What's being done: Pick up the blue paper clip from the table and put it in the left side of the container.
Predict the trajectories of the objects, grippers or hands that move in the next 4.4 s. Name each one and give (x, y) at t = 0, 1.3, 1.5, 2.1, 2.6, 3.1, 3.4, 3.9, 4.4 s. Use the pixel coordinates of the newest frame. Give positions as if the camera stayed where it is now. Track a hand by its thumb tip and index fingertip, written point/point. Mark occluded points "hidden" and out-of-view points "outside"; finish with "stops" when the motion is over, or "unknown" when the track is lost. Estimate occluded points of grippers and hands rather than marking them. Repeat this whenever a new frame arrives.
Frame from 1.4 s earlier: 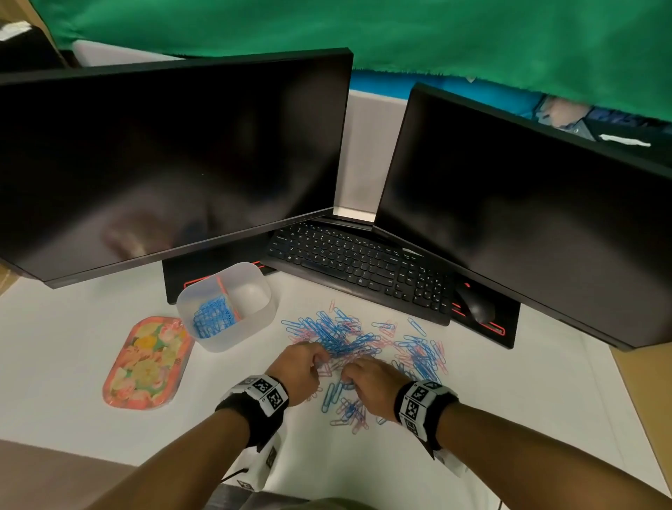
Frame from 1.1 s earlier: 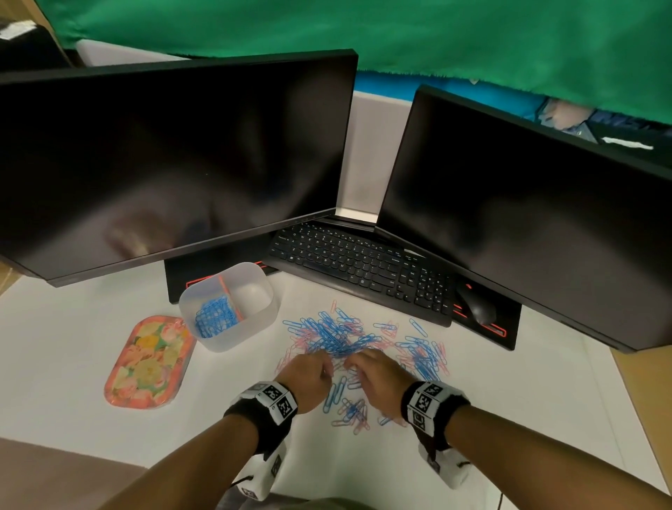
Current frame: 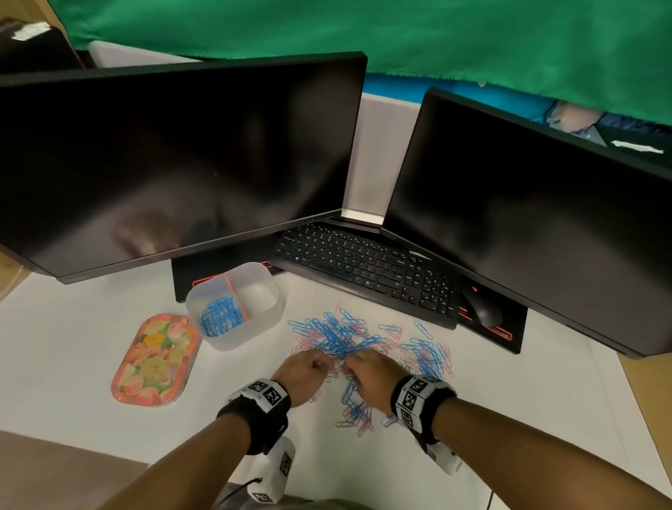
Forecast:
bunch of blue paper clips: hidden (297, 363) (246, 327) hidden hidden hidden hidden hidden hidden
bunch of blue paper clips: hidden (362, 371) (320, 351) hidden hidden hidden hidden hidden hidden
left hand: (321, 365)/(334, 369) (306, 354)/(317, 342) (253, 309)/(259, 307) (205, 285)/(212, 285) (296, 345)/(306, 350) (350, 402)/(348, 400) (337, 398)/(337, 396) (322, 375)/(339, 376) (337, 364)/(336, 370)
right hand: (363, 374)/(347, 368) (347, 360)/(349, 367) (302, 339)/(305, 345) (229, 295)/(225, 294) (353, 337)/(357, 350) (364, 413)/(356, 400) (374, 401)/(370, 403) (373, 384)/(361, 378) (372, 385)/(359, 386)

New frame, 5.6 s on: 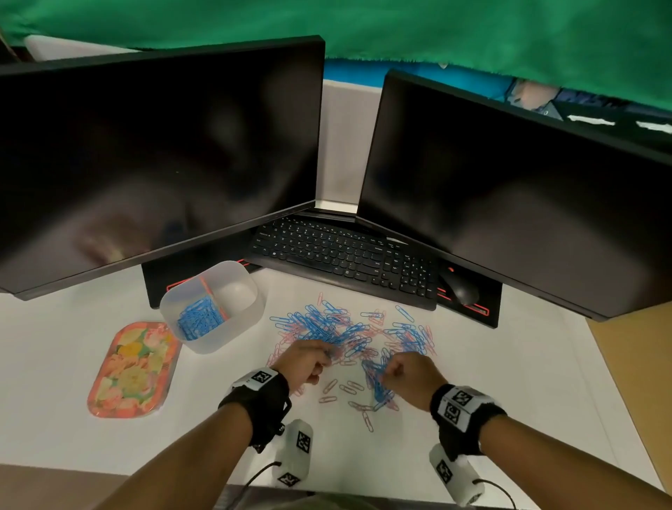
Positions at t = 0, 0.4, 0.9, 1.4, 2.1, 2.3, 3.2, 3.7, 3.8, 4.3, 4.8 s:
bunch of blue paper clips: hidden (306, 360) (294, 350) (186, 315) hidden hidden hidden hidden hidden hidden hidden
bunch of blue paper clips: hidden hidden (358, 348) (239, 314) hidden hidden hidden hidden hidden hidden hidden
left hand: (324, 363)/(339, 358) (311, 353)/(321, 352) (301, 321)/(308, 339) (179, 286)/(189, 290) (235, 296)/(246, 294) (297, 334)/(308, 328) (310, 344)/(304, 341) (306, 343)/(304, 339) (308, 342)/(306, 338) (304, 338)/(314, 329) (287, 324)/(292, 327)
right hand: (383, 377)/(390, 384) (380, 382)/(384, 392) (363, 350)/(360, 348) (229, 310)/(219, 309) (276, 288)/(263, 286) (331, 315)/(320, 316) (341, 323)/(337, 327) (340, 333)/(325, 322) (340, 328)/(327, 322) (346, 328)/(329, 321) (329, 331)/(323, 329)

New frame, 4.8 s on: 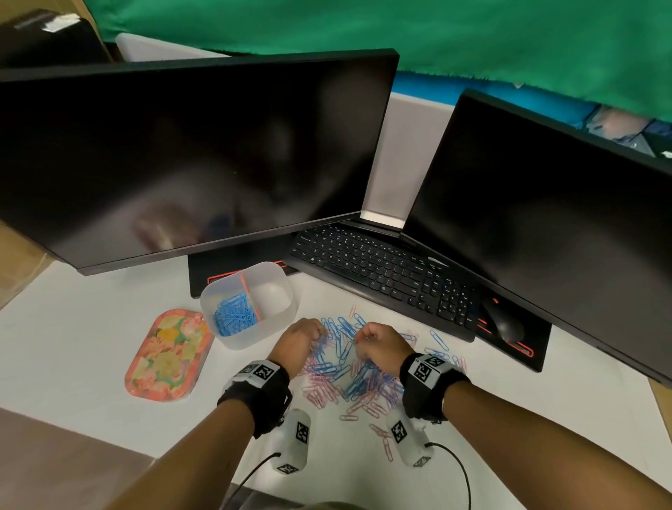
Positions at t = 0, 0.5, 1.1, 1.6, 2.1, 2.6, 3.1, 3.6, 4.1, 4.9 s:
left hand: (318, 334)/(324, 339) (268, 293)/(276, 294) (206, 292)/(215, 285) (306, 353)/(319, 355) (304, 366)/(308, 367) (300, 345)/(312, 343) (326, 321)/(319, 340) (322, 348)/(337, 345) (326, 342)/(329, 344) (309, 376)/(291, 371)
right hand: (359, 347)/(353, 345) (320, 329)/(311, 328) (246, 287)/(235, 284) (361, 352)/(346, 353) (351, 373)/(334, 367) (364, 348)/(357, 347) (357, 352)/(339, 340) (361, 357)/(346, 354) (354, 337)/(356, 349) (338, 340)/(346, 342)

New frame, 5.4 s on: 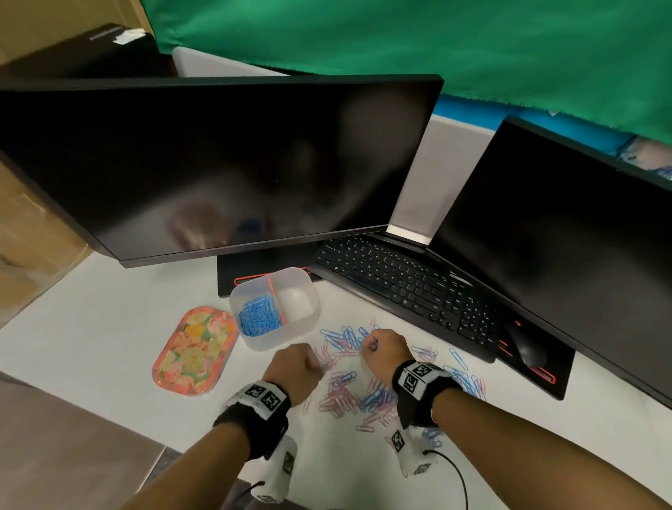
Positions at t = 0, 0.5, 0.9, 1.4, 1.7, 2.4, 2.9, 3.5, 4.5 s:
bunch of blue paper clips: hidden hidden hidden hidden hidden hidden (335, 339) (317, 333) (251, 309)
bunch of blue paper clips: hidden hidden hidden hidden hidden hidden (380, 358) hidden (297, 313)
left hand: (319, 366)/(315, 370) (255, 308)/(263, 301) (252, 298)/(254, 288) (318, 350)/(331, 350) (323, 347)/(331, 331) (336, 344)/(335, 343) (325, 346)/(340, 336) (314, 348)/(329, 332) (249, 291)/(256, 290)
right hand: (368, 347)/(367, 353) (282, 313)/(275, 313) (286, 301)/(280, 295) (361, 368)/(348, 363) (352, 378)/(338, 376) (372, 373)/(366, 368) (376, 347)/(373, 348) (356, 331)/(349, 319) (287, 299)/(286, 304)

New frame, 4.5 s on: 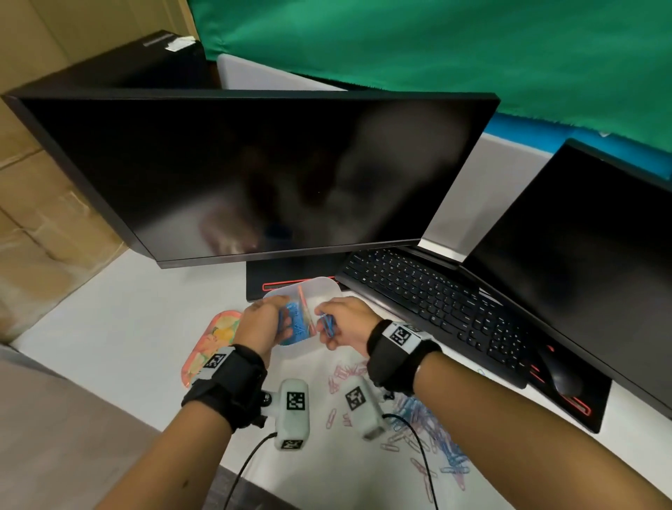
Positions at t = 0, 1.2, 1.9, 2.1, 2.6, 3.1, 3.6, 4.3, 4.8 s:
left hand: (282, 300)/(290, 299) (371, 355)/(375, 340) (373, 351)/(382, 350) (371, 343)/(387, 338) (399, 361)/(406, 351) (386, 362)/(388, 362) (385, 355)/(392, 354) (290, 312)/(304, 309) (285, 303)/(282, 299)
right hand: (319, 310)/(318, 315) (436, 359)/(425, 360) (419, 364)/(408, 355) (416, 362)/(412, 366) (425, 349)/(425, 344) (422, 354)/(410, 346) (420, 356)/(410, 349) (317, 310)/(312, 317) (317, 302)/(311, 301)

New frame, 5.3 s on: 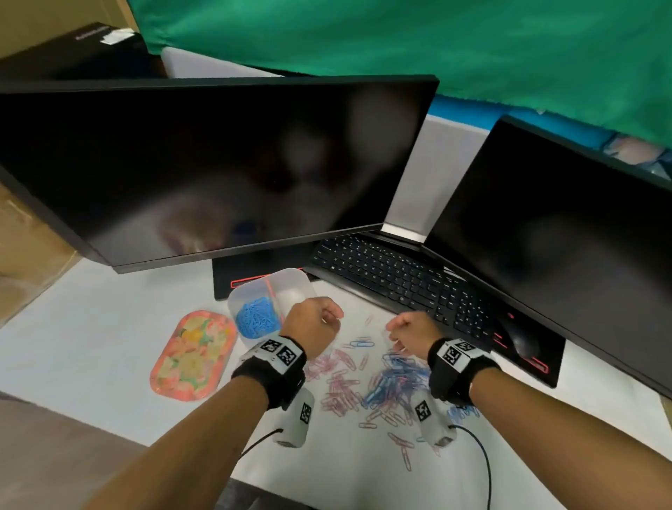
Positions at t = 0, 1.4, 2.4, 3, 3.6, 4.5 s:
blue paper clip: hidden (457, 351) (472, 354) hidden hidden hidden
left hand: (331, 319)/(342, 318) (366, 349)/(377, 341) (365, 386)/(368, 389) (368, 382)/(366, 381) (361, 358)/(369, 364) (243, 308)/(250, 301)
right hand: (396, 331)/(388, 334) (470, 366)/(461, 358) (472, 358)/(465, 356) (434, 348)/(428, 344) (423, 346)/(407, 344) (267, 295)/(256, 290)

